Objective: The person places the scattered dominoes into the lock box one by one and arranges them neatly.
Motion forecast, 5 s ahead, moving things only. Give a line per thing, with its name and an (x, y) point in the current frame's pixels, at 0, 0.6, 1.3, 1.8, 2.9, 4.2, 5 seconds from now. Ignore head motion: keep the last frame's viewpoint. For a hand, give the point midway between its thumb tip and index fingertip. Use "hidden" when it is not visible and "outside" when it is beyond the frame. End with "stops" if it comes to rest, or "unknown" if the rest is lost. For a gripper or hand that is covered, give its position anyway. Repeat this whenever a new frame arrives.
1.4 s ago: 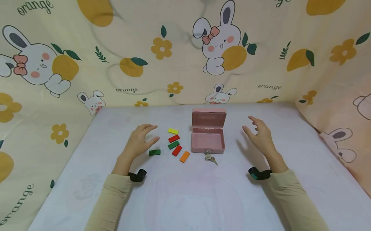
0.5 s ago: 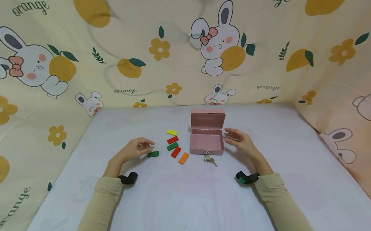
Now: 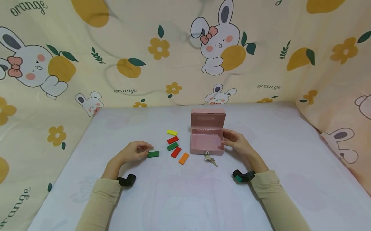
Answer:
green domino: (154, 154) (155, 156) (156, 156) (159, 155) (169, 143) (183, 137) (189, 136)
left hand: (153, 151) (157, 156) (160, 157) (163, 155) (174, 145) (187, 139) (194, 138)

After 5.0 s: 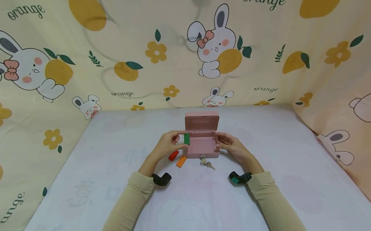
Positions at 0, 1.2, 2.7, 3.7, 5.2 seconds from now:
green domino: (187, 139) (198, 140) (208, 141) (212, 142) (213, 142)
left hand: (191, 140) (203, 141) (212, 142) (216, 143) (217, 142)

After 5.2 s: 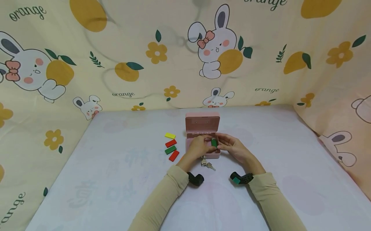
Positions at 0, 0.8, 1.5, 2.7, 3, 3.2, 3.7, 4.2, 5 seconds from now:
left hand: (218, 143) (214, 140) (206, 144) (194, 153) (190, 156) (188, 157) (186, 162) stops

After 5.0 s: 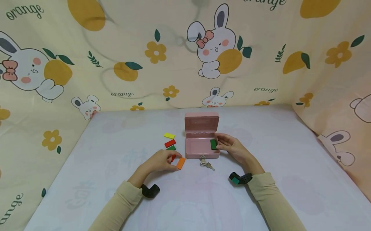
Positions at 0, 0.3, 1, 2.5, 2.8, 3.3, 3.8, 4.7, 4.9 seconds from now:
orange domino: (181, 163) (181, 163) (180, 160) (183, 151) (185, 148) (191, 145) (196, 143) (201, 140) (202, 140)
left hand: (184, 164) (183, 164) (184, 161) (185, 152) (188, 150) (194, 146) (198, 144) (204, 141) (205, 141)

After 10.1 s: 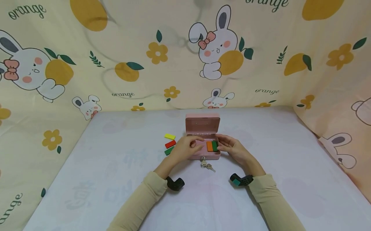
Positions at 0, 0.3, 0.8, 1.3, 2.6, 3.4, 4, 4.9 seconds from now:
left hand: (207, 144) (205, 145) (200, 148) (193, 149) (178, 158) (176, 160) (176, 159) (177, 157)

